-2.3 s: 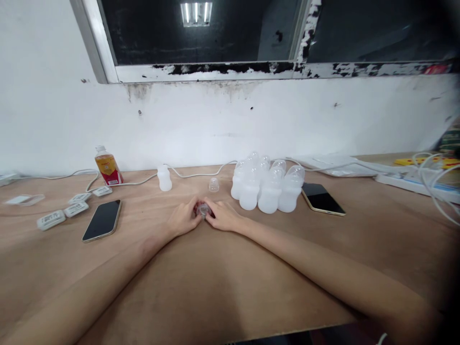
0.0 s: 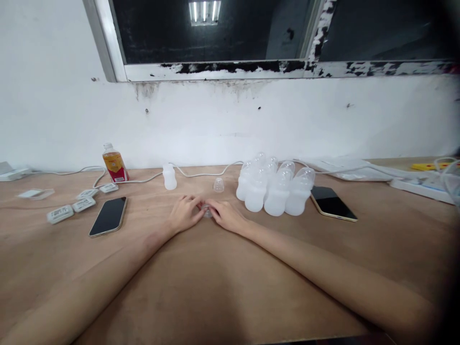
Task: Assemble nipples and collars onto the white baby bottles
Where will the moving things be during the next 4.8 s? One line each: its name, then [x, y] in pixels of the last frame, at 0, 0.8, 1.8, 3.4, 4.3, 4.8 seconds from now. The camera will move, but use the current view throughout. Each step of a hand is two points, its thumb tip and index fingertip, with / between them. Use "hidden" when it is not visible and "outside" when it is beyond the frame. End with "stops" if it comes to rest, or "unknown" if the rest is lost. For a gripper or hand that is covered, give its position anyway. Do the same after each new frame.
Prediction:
white baby bottle: [170, 177] [201, 197] [198, 204] [203, 205] [200, 201] [185, 190]
clear nipple with collar: [208, 211] [215, 198] [217, 201] [217, 207] [216, 197] [190, 178]
left hand: [203, 209]/[202, 205] [205, 207]/[205, 196] [200, 212]/[200, 196] [195, 208]/[203, 199] [198, 208]/[194, 196] [192, 197]/[187, 189]
right hand: [212, 210]/[202, 204] [216, 198]/[215, 188] [215, 209]/[213, 195] [215, 204]/[211, 207] unknown

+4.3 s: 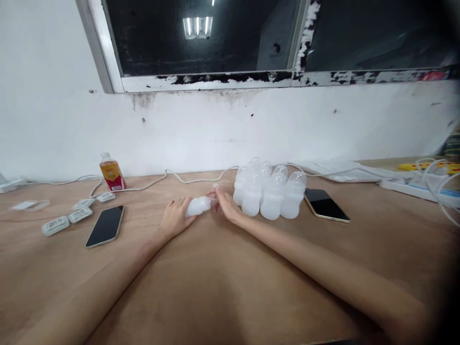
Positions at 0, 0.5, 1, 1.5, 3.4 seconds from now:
white baby bottle: [197, 206] [182, 196] [190, 201] [198, 208] [206, 185]
clear nipple with collar: [212, 202] [187, 184] [200, 194] [209, 201] [205, 171]
clear dome cap: [216, 188] [217, 196] [218, 204] [219, 204] [205, 169]
left hand: [195, 214]/[191, 201] [189, 202]/[183, 195] [196, 210]/[190, 195] [201, 217]/[196, 201] [213, 190]/[212, 184]

